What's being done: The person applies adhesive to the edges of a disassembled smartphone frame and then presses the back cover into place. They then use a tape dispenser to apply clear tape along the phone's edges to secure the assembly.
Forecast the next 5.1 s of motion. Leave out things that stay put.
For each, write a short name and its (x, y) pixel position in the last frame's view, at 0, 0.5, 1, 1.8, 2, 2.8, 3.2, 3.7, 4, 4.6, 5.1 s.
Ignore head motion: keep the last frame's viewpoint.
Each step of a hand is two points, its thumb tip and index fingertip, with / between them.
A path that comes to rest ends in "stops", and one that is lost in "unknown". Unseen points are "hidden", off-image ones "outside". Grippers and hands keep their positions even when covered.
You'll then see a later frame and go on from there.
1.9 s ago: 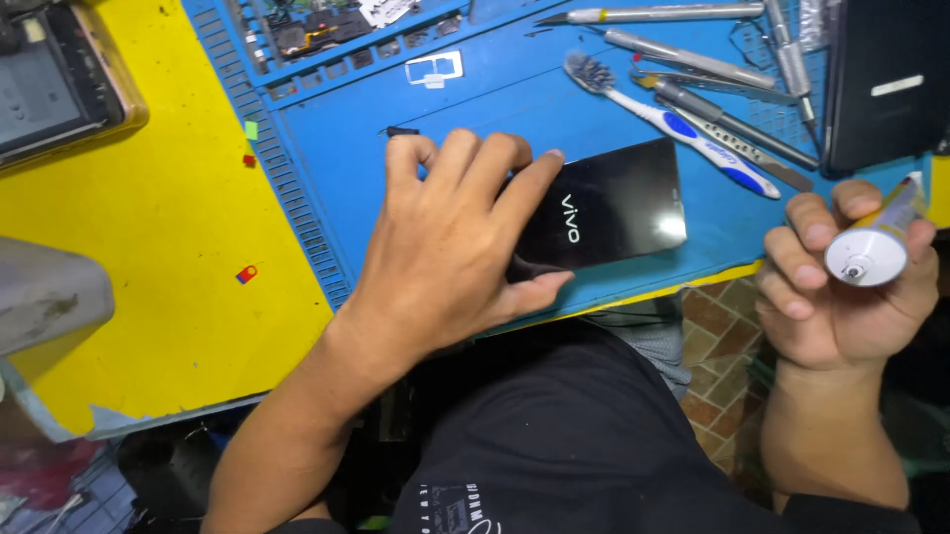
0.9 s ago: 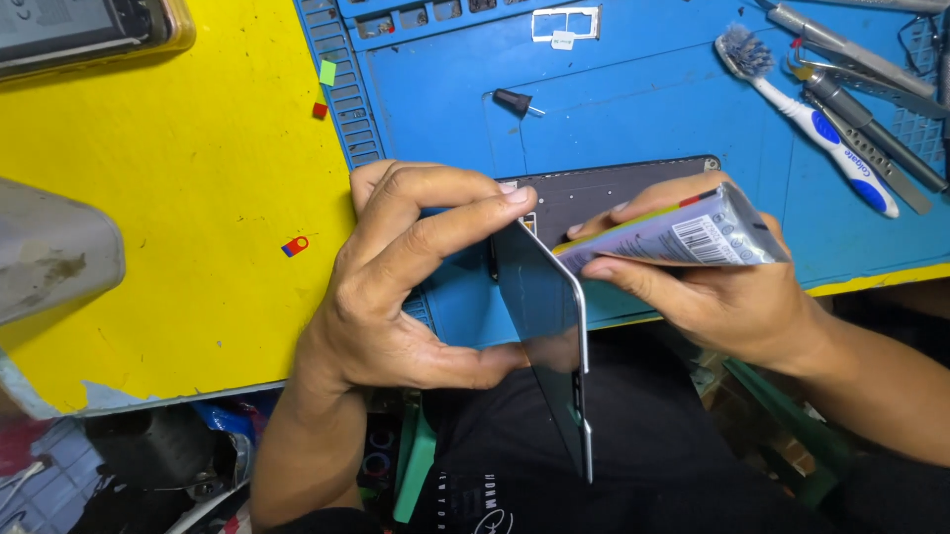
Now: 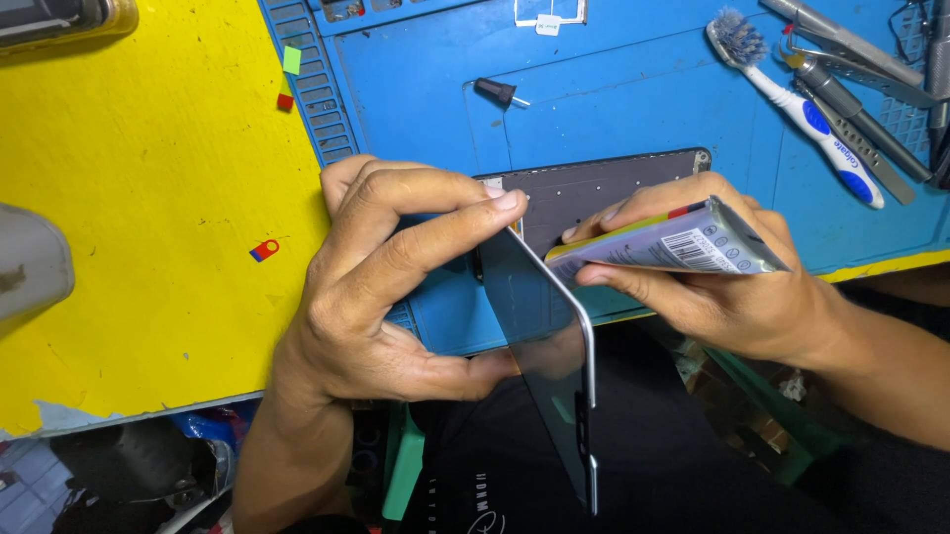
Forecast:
T-7000 glue tube: (668, 246) (686, 245) (713, 243) (768, 243) (779, 244) (828, 251) (845, 255) (857, 258) (856, 260) (859, 265) (829, 236)
black Vivo phone screen: (543, 353) (540, 352) (539, 349) (512, 346) (509, 337) (497, 321) (503, 317) (497, 321) (496, 323) (499, 322) (526, 341)
left hand: (549, 339)/(507, 206) (546, 322)/(504, 206) (551, 327)/(502, 207) (546, 349)/(492, 215) (541, 352)/(487, 219) (537, 346)/(475, 227) (540, 348)/(478, 228) (542, 344)/(472, 222) (545, 342)/(472, 225) (545, 349)/(476, 228) (546, 343)/(502, 221)
right hand: (589, 290)/(612, 217) (611, 286)/(632, 213) (633, 278)/(663, 206) (679, 274)/(713, 208) (688, 273)/(725, 209) (733, 273)/(765, 216) (748, 280)/(768, 226) (752, 284)/(775, 220) (754, 284)/(778, 223) (755, 284)/(782, 224) (708, 229)/(748, 182)

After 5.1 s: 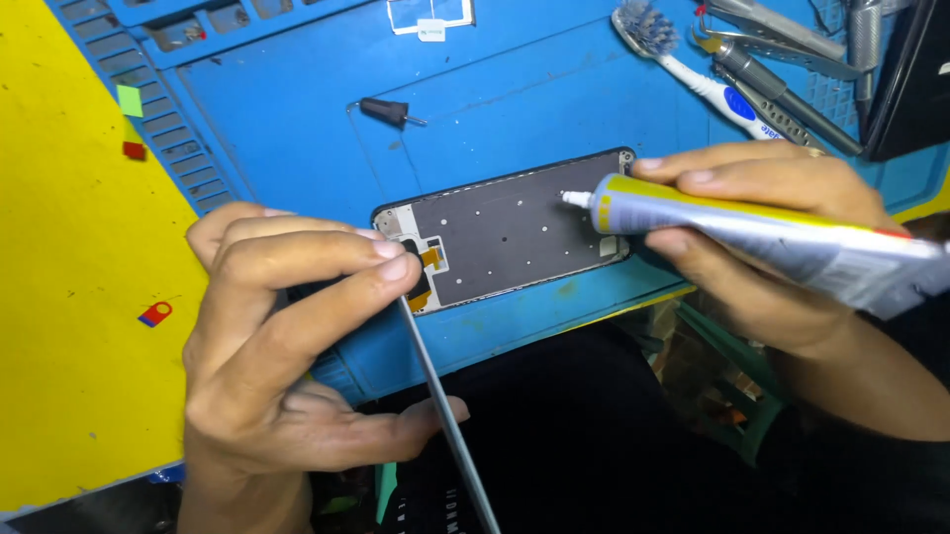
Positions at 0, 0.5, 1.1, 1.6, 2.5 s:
T-7000 glue tube: (764, 237) (617, 235) (616, 237) (650, 242) (765, 236)
black Vivo phone screen: (445, 403) (446, 403) (450, 403) (448, 408) (405, 394)
left hand: (473, 397)/(404, 270) (471, 384)/(396, 262) (467, 384)/(396, 259) (473, 378)/(398, 260) (448, 399)/(380, 262)
right hand: (644, 234)/(677, 186) (514, 237)/(524, 188) (519, 233)/(527, 190) (546, 215)/(566, 180) (720, 191)/(650, 220)

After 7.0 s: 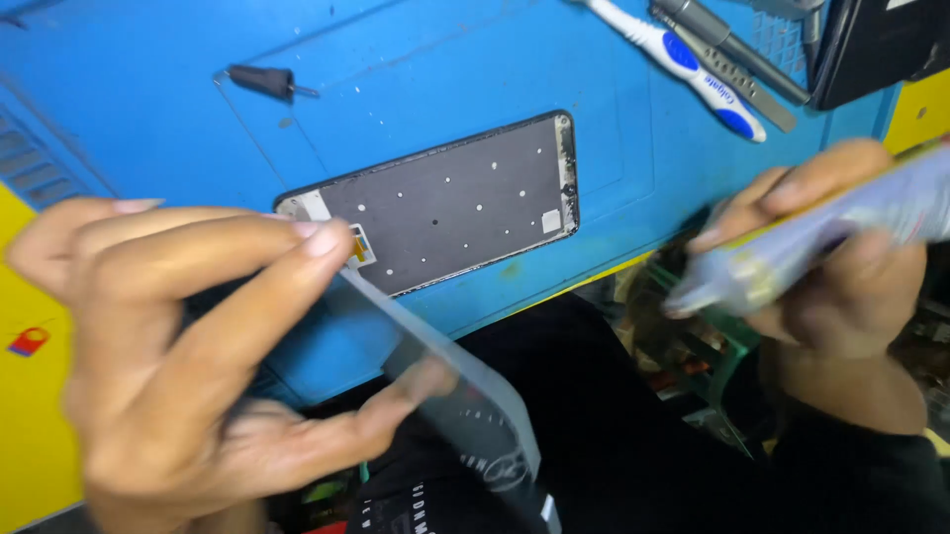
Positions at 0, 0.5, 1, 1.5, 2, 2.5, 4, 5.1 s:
T-7000 glue tube: (824, 230) (904, 172) (801, 92) (670, 63) outside (193, 304) (495, 338) (571, 351)
black glue cap with pin: (264, 82) (264, 82) (264, 82) (264, 82) (264, 82) hidden (595, 339) hidden
black Vivo phone screen: (423, 378) (500, 176) (492, 151) (483, 173) (442, 222) stops
left hand: (436, 378)/(329, 237) (478, 263)/(464, 62) (487, 260)/(425, 17) (515, 279)/outside unknown
right hand: (841, 245)/(775, 209) (946, 162)/(857, 144) (839, 95)/(773, 78) (711, 74)/(649, 52) (294, 279)/(284, 233) (246, 117)/(102, 51) (610, 434)/(688, 382) (667, 380)/(654, 373)

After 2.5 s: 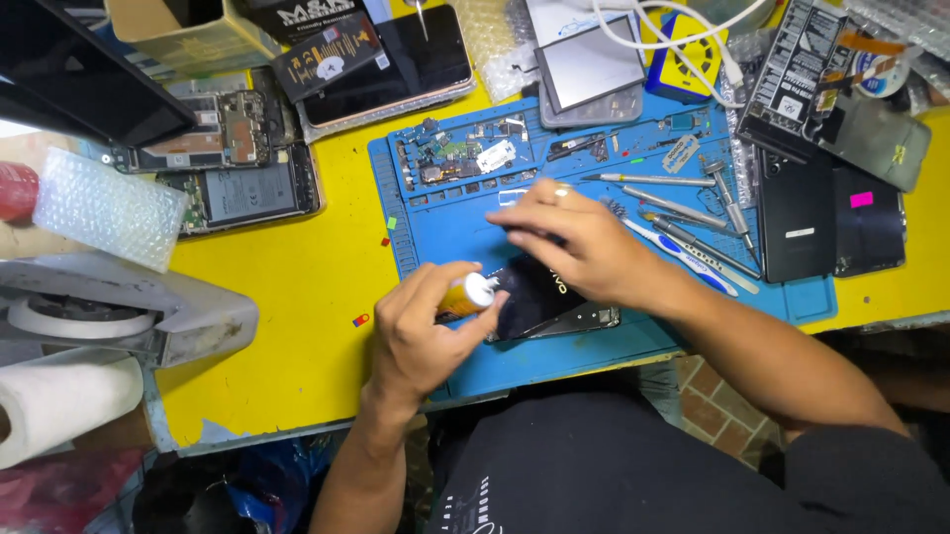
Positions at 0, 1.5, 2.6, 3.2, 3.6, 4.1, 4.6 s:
T-7000 glue tube: (463, 295) (567, 341) (609, 383) (676, 185) (670, 163) stops
black glue cap with pin: hidden (607, 332) hidden (746, 208) (742, 198) (737, 187) (737, 187)
smartphone frame: (582, 317) (582, 317) (582, 317) (582, 317) (582, 317) (582, 317) (557, 325)
left hand: (499, 295)/(479, 270) (595, 350)/(587, 310) (629, 411)/(623, 359) outside/(736, 533) outside (492, 364)/(465, 275) (498, 347)/(478, 269)
right hand: (516, 237)/(496, 221) (602, 342)/(633, 333) (648, 375)/(651, 390) (753, 206)/(732, 246) (727, 197)/(741, 200) (570, 325)/(523, 263) (554, 314)/(513, 259)

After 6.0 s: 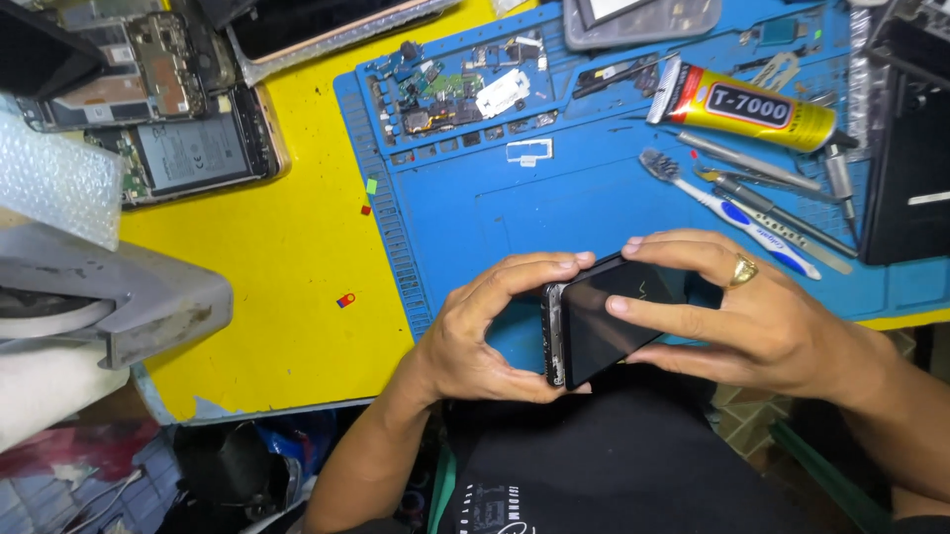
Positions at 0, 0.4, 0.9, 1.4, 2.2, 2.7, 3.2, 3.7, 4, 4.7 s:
black Vivo phone screen: (616, 311) (594, 322) (591, 321) (591, 322) (586, 316) (582, 312) (580, 313) (576, 315) (561, 321) (518, 340)
smartphone frame: (594, 316) (586, 324) (593, 325) (593, 325) (591, 313) (595, 304) (593, 305) (586, 307) (566, 326) (512, 342)
left hand: (585, 395)/(571, 269) (574, 392)/(547, 275) (573, 388)/(543, 277) (573, 389)/(544, 279) (552, 386)/(530, 271) (535, 346)/(538, 298) (534, 345)/(536, 301) (529, 343)/(530, 302) (489, 344)/(493, 304) (441, 359)/(448, 323)
right hand: (637, 357)/(617, 305) (621, 359)/(593, 306) (616, 356)/(585, 305) (612, 351)/(582, 306) (604, 341)/(570, 314) (610, 325)/(560, 321) (605, 324)/(557, 321) (586, 344)/(555, 321) (717, 281)/(685, 222) (626, 363)/(615, 283)

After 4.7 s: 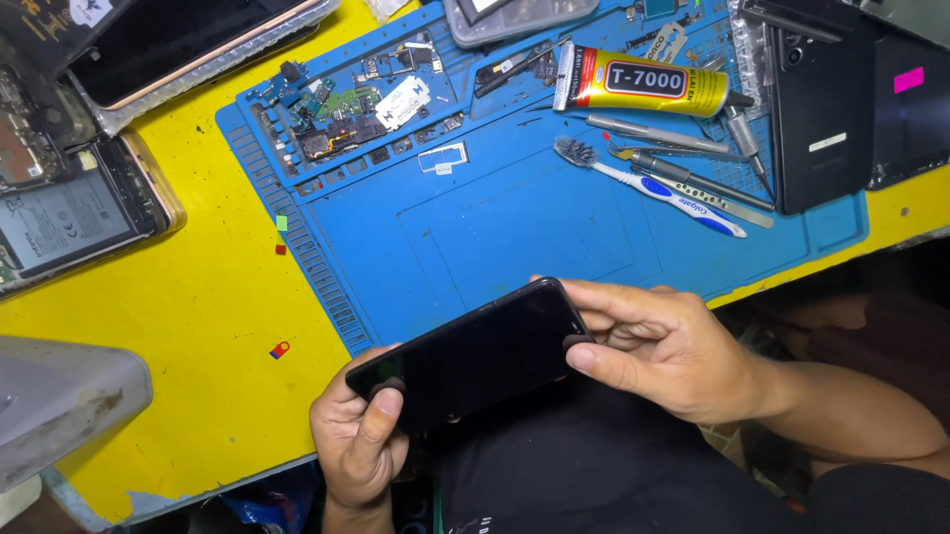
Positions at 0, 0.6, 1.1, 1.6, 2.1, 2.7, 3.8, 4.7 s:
black Vivo phone screen: (469, 356) (486, 386) (491, 392) (488, 381) (468, 373) (443, 369) (449, 363) (458, 358)
smartphone frame: (469, 356) (483, 379) (489, 385) (486, 369) (475, 353) (443, 369) (449, 363) (458, 358)
left hand: (392, 393)/(394, 352) (415, 426)/(413, 390) (425, 430)/(420, 399) (449, 411)/(454, 377) (482, 385)/(476, 358) (424, 342)/(432, 340) (436, 340)/(443, 327) (435, 331)/(453, 322)
right hand: (579, 360)/(552, 279) (591, 357)/(567, 320) (591, 356)/(565, 326) (559, 351)/(548, 322) (507, 370)/(477, 326) (498, 376)/(480, 354) (503, 369)/(488, 346) (513, 363)/(500, 344)

